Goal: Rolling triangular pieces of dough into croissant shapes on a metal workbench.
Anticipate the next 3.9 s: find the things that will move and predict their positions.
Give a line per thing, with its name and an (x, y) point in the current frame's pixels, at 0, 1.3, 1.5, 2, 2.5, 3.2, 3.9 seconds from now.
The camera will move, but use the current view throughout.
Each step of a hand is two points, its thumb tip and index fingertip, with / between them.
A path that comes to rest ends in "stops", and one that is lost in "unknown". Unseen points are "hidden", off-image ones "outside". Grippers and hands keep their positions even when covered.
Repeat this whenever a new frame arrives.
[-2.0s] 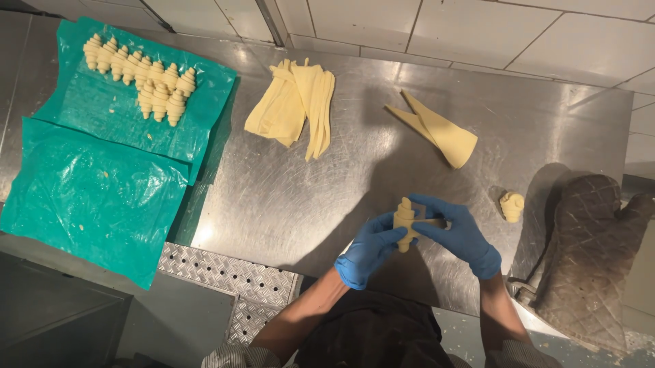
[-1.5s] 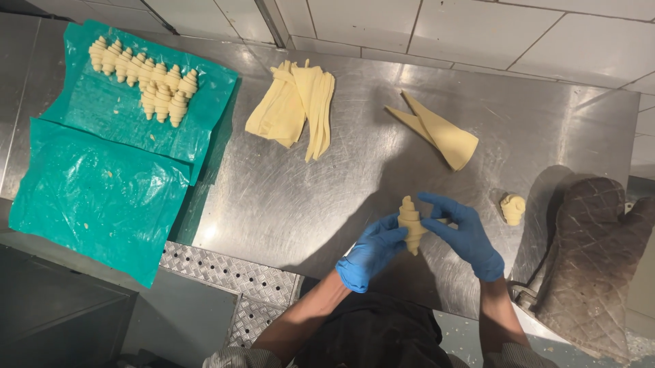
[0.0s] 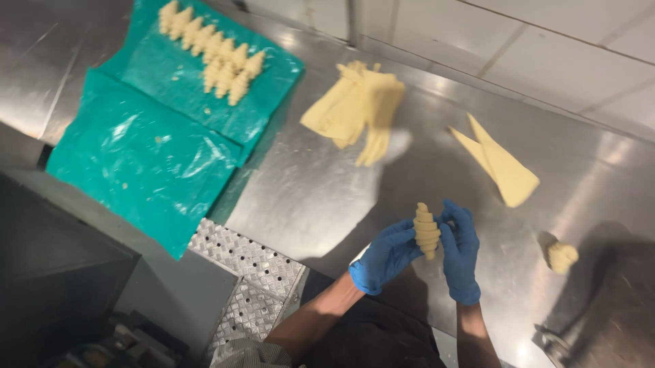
rolled dough croissant: (426, 231) (174, 71) (177, 64) (190, 67) stops
flat dough triangle: hidden hidden hidden hidden hidden (492, 166) (437, 217)
flat dough triangle: (507, 170) (507, 170) (507, 170) (507, 170) (487, 158) (493, 166) (440, 220)
left hand: (410, 228)/(429, 220) (181, 81)/(173, 67) (181, 75)/(175, 58) (306, 179)/(311, 167) (422, 233)/(424, 221) (482, 184)/(485, 163) (432, 216)/(435, 208)
right hand: (442, 227)/(444, 204) (347, 197)/(357, 182) (359, 196)/(368, 183) (470, 189)/(509, 162) (513, 175)/(515, 166) (500, 171)/(499, 160) (448, 221)/(446, 213)

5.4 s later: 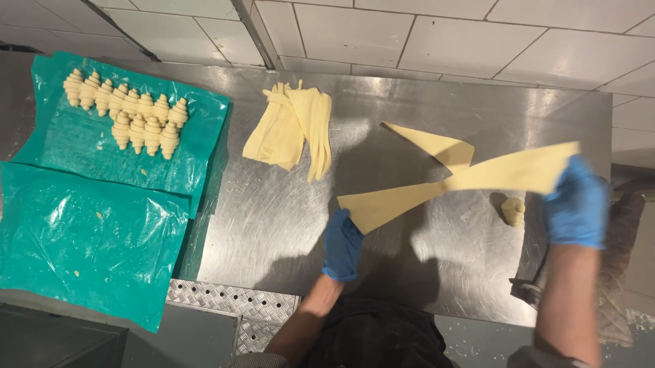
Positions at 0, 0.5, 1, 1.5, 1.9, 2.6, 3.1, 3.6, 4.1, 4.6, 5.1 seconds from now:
flat dough triangle: (381, 205) (353, 212) (379, 222) (376, 228) (372, 221) (371, 203) (367, 201) (374, 206) stops
flat dough triangle: (522, 170) (466, 144) stops
left hand: (343, 212)/(353, 205) (357, 222)/(352, 207) (378, 249)/(371, 225) (378, 279)/(344, 256) (394, 280)/(379, 238) (394, 276)/(376, 237) (394, 274)/(376, 238) (377, 270)/(356, 232) (372, 275)/(357, 240) (374, 272)/(355, 237) (376, 295)/(365, 253)
right hand: (577, 158)/(571, 165) (425, 190)/(429, 181) (393, 191)/(383, 185) (375, 197)/(369, 191) (368, 191)/(361, 190) (369, 128)/(361, 131) (359, 98)/(353, 103) (385, 254)/(390, 232) (381, 266)/(389, 242) (379, 269)/(392, 243) (369, 280)/(377, 255)

